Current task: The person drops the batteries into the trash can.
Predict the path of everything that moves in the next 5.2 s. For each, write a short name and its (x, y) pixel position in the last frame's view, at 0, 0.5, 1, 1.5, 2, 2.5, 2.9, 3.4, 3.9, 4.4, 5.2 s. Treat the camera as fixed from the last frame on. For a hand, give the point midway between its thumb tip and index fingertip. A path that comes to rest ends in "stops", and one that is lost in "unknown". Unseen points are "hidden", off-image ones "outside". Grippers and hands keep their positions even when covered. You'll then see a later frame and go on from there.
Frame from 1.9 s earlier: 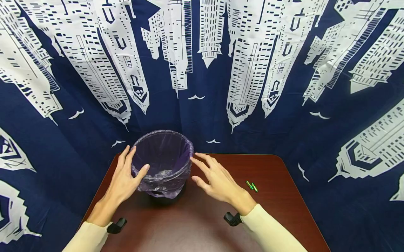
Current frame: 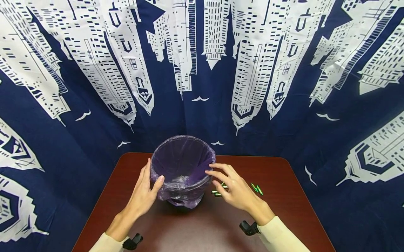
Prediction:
left hand: (161, 167) (170, 160) (175, 160) (171, 159) stops
right hand: (213, 177) (217, 175) (232, 171) (252, 170) (262, 176) (261, 186) (262, 190) (262, 191) (262, 189) stops

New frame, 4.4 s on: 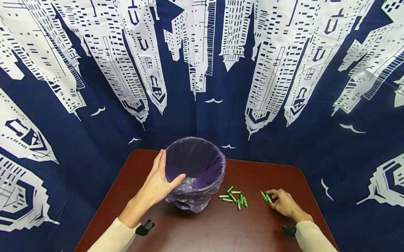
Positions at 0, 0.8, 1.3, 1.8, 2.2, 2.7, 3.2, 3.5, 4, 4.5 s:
green battery: (269, 199) (272, 198) (276, 194) (277, 190) (270, 183) (256, 171) (242, 164) (234, 160) (222, 154) (208, 147)
right hand: (273, 199) (276, 198) (280, 195) (280, 191) (274, 183) (260, 172) (246, 165) (239, 160) (225, 154) (212, 147)

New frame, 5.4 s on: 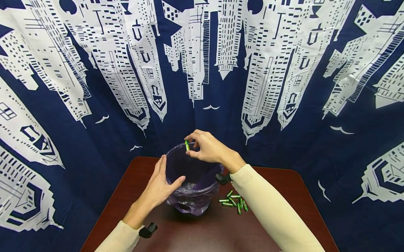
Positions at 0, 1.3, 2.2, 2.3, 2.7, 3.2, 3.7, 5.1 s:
right hand: (191, 147) (206, 150) (235, 155) (239, 155) (252, 161) (267, 168) (271, 175) (267, 193)

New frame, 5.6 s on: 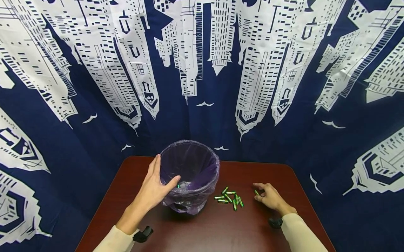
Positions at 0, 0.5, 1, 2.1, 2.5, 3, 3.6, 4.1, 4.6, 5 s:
green battery: (258, 195) (254, 196) (252, 196) (252, 196) (251, 194) (249, 186) (244, 176) (240, 168) (233, 159) (225, 153)
right hand: (258, 191) (258, 194) (257, 196) (257, 197) (255, 195) (253, 187) (248, 177) (243, 169) (235, 160) (227, 154)

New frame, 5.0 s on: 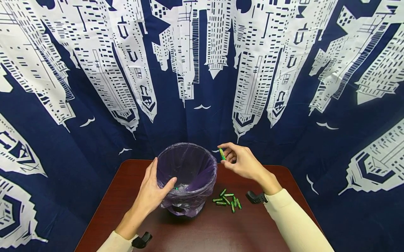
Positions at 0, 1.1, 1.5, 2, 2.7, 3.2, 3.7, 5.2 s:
green battery: (222, 154) (194, 147) (186, 147) (182, 146) hidden hidden hidden hidden
right hand: (224, 156) (196, 149) (188, 148) (185, 148) (189, 148) (197, 148) (209, 150) (238, 178)

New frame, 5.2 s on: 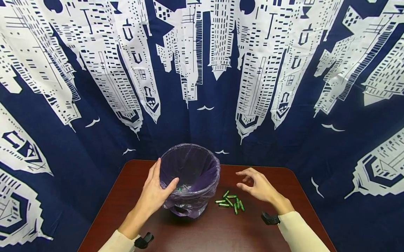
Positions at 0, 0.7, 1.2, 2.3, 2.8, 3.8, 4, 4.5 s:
green battery: (242, 205) (242, 205) (242, 205) (242, 205) (242, 204) (244, 203) (245, 203) (246, 194)
right hand: (241, 180) (245, 195) (246, 204) (245, 207) (245, 207) (246, 206) (248, 205) (251, 196)

